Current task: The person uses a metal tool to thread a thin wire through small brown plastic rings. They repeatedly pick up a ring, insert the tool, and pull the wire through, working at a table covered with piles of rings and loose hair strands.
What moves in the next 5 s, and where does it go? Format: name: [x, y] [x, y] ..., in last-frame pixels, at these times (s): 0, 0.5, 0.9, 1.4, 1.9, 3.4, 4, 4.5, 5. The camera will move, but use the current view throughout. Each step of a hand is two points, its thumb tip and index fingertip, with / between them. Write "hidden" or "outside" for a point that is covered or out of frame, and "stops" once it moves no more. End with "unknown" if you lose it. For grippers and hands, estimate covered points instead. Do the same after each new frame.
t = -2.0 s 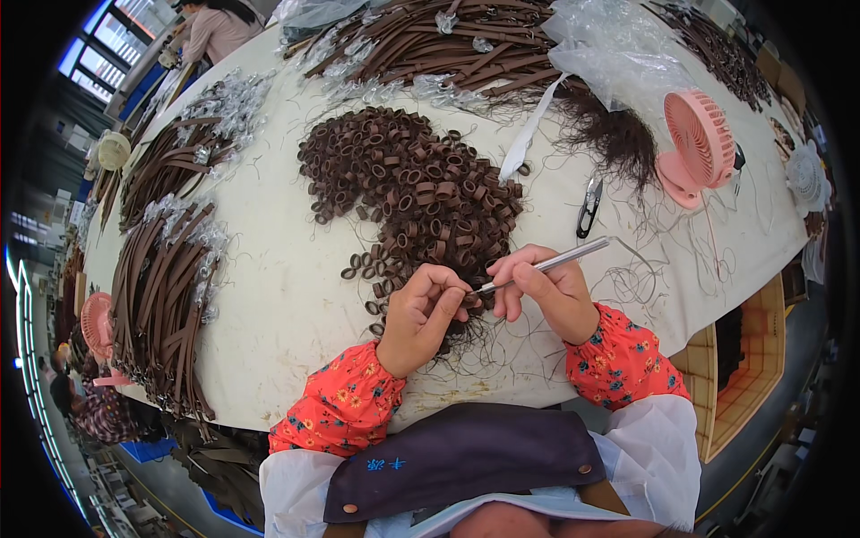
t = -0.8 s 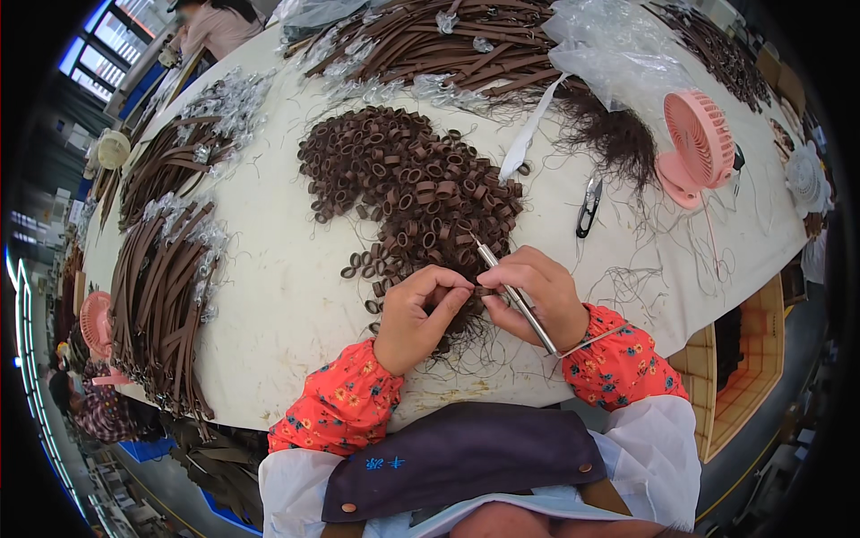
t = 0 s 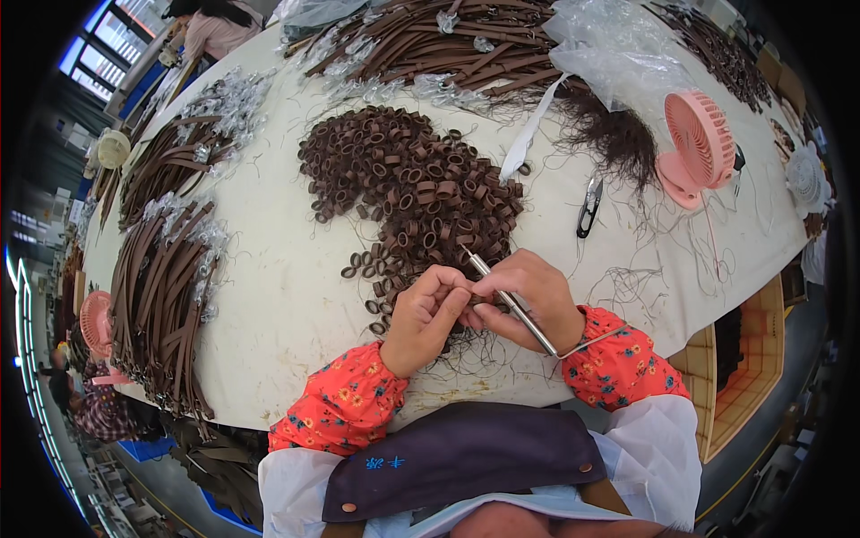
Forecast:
silver pen-shaped metal tool: [511, 303] [545, 266] [541, 272] [536, 279] [527, 276] [543, 280] [550, 282] [555, 268] [515, 293]
small brown ring: [474, 296] [464, 297] [465, 296] [464, 297] [480, 280] [461, 281] [458, 275] hidden hidden
left hand: [462, 292]/[468, 287] [451, 281]/[455, 281] [451, 283]/[456, 283] [453, 285]/[456, 281] [464, 299]/[463, 286] [451, 279]/[452, 281] [448, 276]/[449, 272] [458, 306]/[463, 288] [468, 307]/[468, 288]
right hand: [489, 304]/[486, 285] [526, 267]/[504, 277] [518, 277]/[496, 286] [501, 291]/[496, 275] [492, 291]/[492, 254] [522, 281]/[501, 283] [526, 284]/[506, 282] [533, 266]/[510, 264] [488, 301]/[485, 279]

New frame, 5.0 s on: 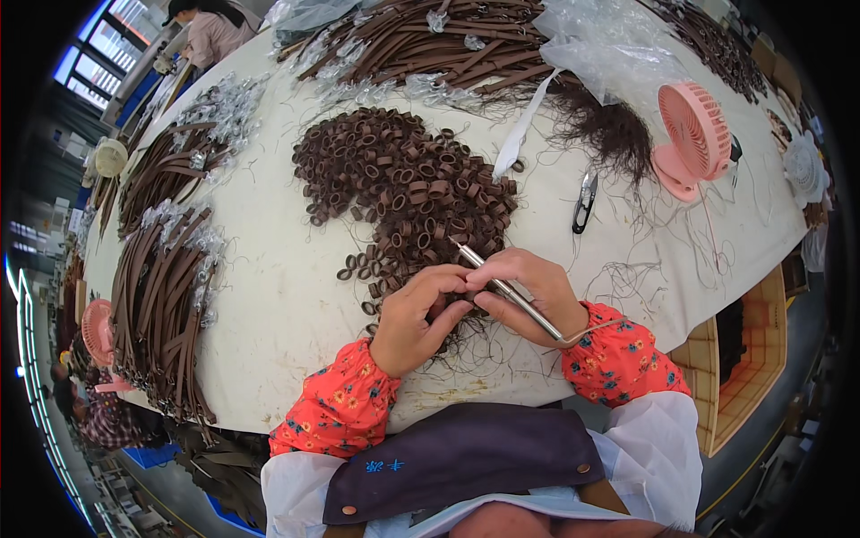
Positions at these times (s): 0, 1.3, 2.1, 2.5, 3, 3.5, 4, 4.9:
silver pen-shaped metal tool: [509, 291] [511, 299] [540, 269] [537, 271] [536, 273] [517, 287] [533, 275] [512, 284]
left hand: [464, 306]/[463, 287] [468, 303]/[468, 279] [447, 285]/[450, 281] [448, 287]/[450, 283] [448, 286]/[449, 282] [448, 285]/[449, 281] [447, 285]/[446, 282] [463, 289]/[466, 277]
right hand: [483, 299]/[479, 278] [489, 297]/[482, 285] [518, 274]/[498, 271] [519, 273]/[497, 281] [508, 284]/[496, 274] [493, 293]/[486, 269] [513, 278]/[492, 287] [485, 299]/[484, 264]

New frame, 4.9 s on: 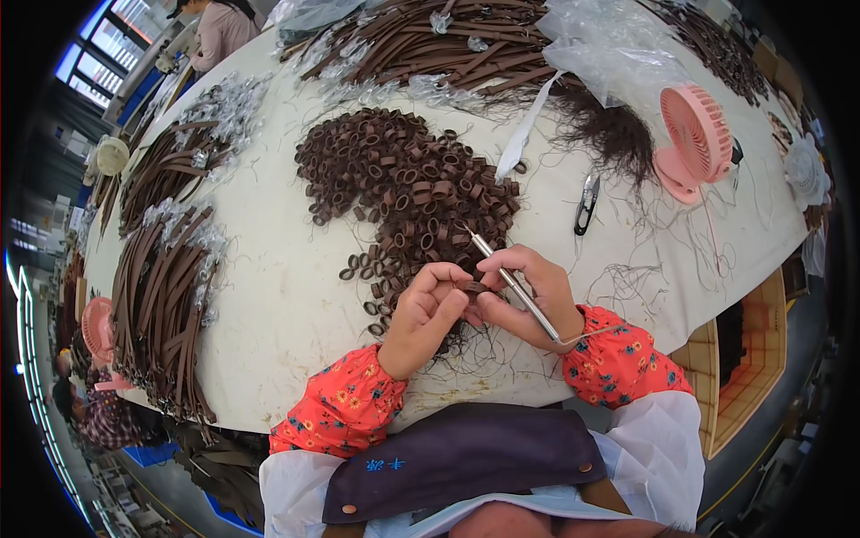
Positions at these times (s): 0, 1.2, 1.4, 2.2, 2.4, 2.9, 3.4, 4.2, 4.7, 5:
silver pen-shaped metal tool: [515, 285] [537, 282] [537, 283] [533, 296] [534, 295] [547, 274] [507, 299] [509, 299] [541, 273] [538, 275]
small brown ring: hidden hidden hidden hidden hidden hidden [469, 305] [472, 298] [457, 292] [458, 294]
left hand: [465, 290]/[468, 277] [454, 283]/[455, 285] [453, 282]/[454, 286] [447, 279]/[450, 282] [445, 279]/[447, 284] [458, 295]/[456, 282] [472, 316]/[458, 314] [462, 297]/[469, 294] [443, 277]/[451, 281] [444, 278]/[452, 282]
right hand: [488, 300]/[487, 265] [514, 285]/[498, 285] [515, 286]/[500, 288] [504, 300]/[493, 296] [510, 299]/[495, 295] [526, 271]/[507, 272] [485, 310]/[477, 293] [489, 300]/[484, 288] [525, 273]/[503, 275] [520, 276]/[501, 287]

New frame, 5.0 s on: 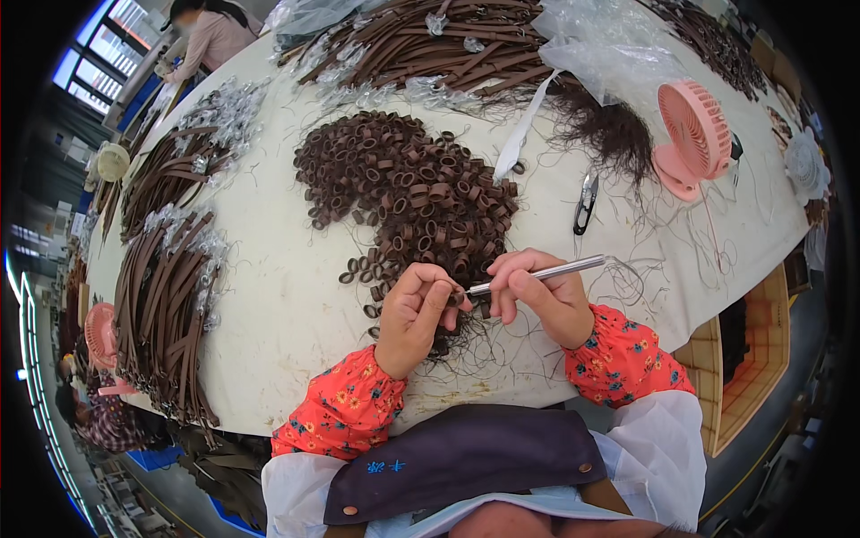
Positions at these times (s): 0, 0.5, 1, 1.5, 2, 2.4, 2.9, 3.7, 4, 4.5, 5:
silver pen-shaped metal tool: [536, 276] [539, 277] [513, 287] [507, 300] [538, 270] [534, 273] [503, 296] [515, 284] [517, 276] [549, 265] [540, 273]
small brown ring: [457, 296] [456, 294] [476, 287] [473, 299] [459, 296] [460, 299] [467, 297] [474, 286] [472, 287] [457, 280] [457, 280]
left hand: [443, 280]/[451, 284] [442, 281]/[449, 282] [448, 286]/[459, 279] [458, 293]/[466, 285] [444, 282]/[450, 279] [446, 283]/[450, 281] [452, 290]/[455, 286] [459, 297]/[464, 268] [465, 300]/[469, 285] [447, 283]/[450, 278] [447, 283]/[451, 279]
right hand: [518, 277]/[499, 289] [515, 284]/[500, 282] [493, 291]/[492, 272] [490, 303]/[485, 287] [518, 275]/[498, 275] [516, 279]/[496, 284] [481, 307]/[480, 283] [489, 293]/[492, 270] [488, 296]/[487, 262] [535, 264]/[512, 265] [523, 276]/[504, 278]

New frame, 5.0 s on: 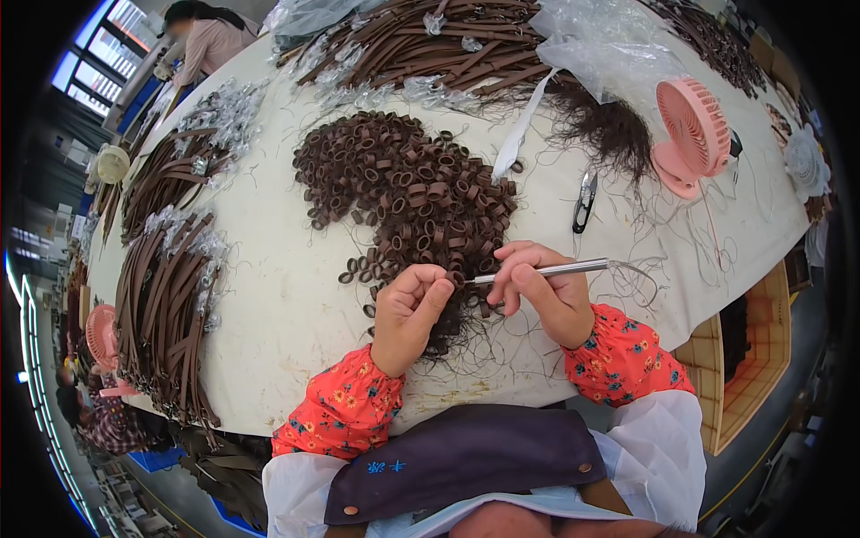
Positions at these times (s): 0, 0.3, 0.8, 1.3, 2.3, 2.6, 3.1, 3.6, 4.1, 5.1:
silver pen-shaped metal tool: [539, 272] [530, 280] [546, 269] [547, 264] [514, 282] [506, 293] [542, 261] [536, 265] [504, 284] [499, 294]
left hand: [446, 282]/[450, 279] [447, 282]/[451, 279] [439, 281]/[441, 274] [457, 297]/[454, 283] [461, 305]/[463, 286] [457, 297]/[463, 289] [447, 290]/[450, 286] [450, 293]/[452, 289] stops
right hand: [521, 275]/[502, 277] [513, 282]/[498, 288] [530, 267]/[509, 272] [530, 262]/[509, 260] [488, 299]/[487, 273] [485, 302]/[481, 283] [529, 256]/[506, 271] [521, 265]/[502, 281] [483, 305]/[481, 271] [483, 306]/[476, 284]

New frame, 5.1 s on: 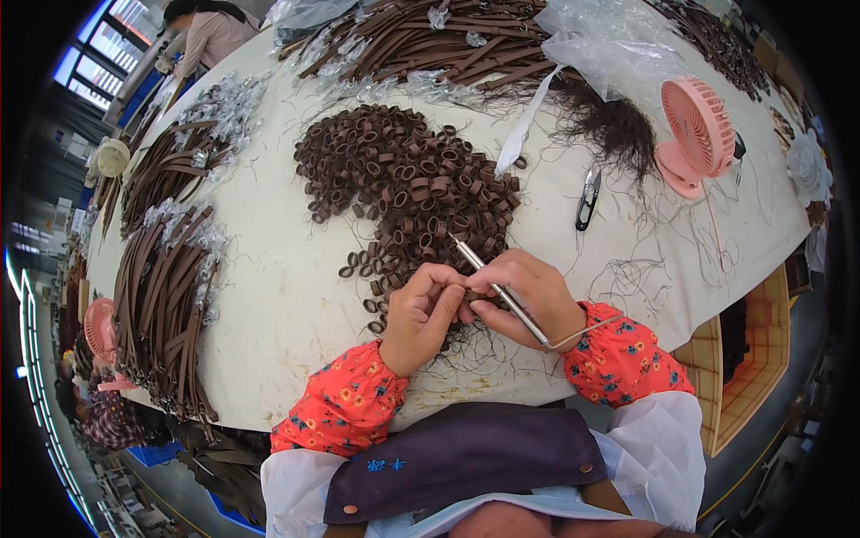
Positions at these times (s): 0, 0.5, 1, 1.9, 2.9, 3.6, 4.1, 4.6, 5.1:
silver pen-shaped metal tool: [501, 291] [537, 266] [534, 267] [504, 280] [519, 263] [541, 272] [538, 276] [550, 263] [515, 281]
small brown ring: [470, 295] [461, 294] [462, 293] [469, 291] [460, 281] [458, 276] [454, 275] hidden hidden
left hand: [456, 289]/[462, 281] [447, 280]/[452, 280] [448, 282]/[452, 280] [455, 290]/[459, 282] [456, 286]/[458, 283] [449, 278]/[452, 277] [446, 276]/[449, 275] [438, 282]/[445, 268] [475, 315]/[465, 301]
right hand: [485, 303]/[478, 280] [525, 266]/[504, 274] [521, 266]/[499, 277] [484, 300]/[481, 265] [504, 268]/[493, 249] [527, 273]/[508, 277] [523, 277]/[505, 283] [537, 259]/[516, 262] [493, 304]/[492, 275]

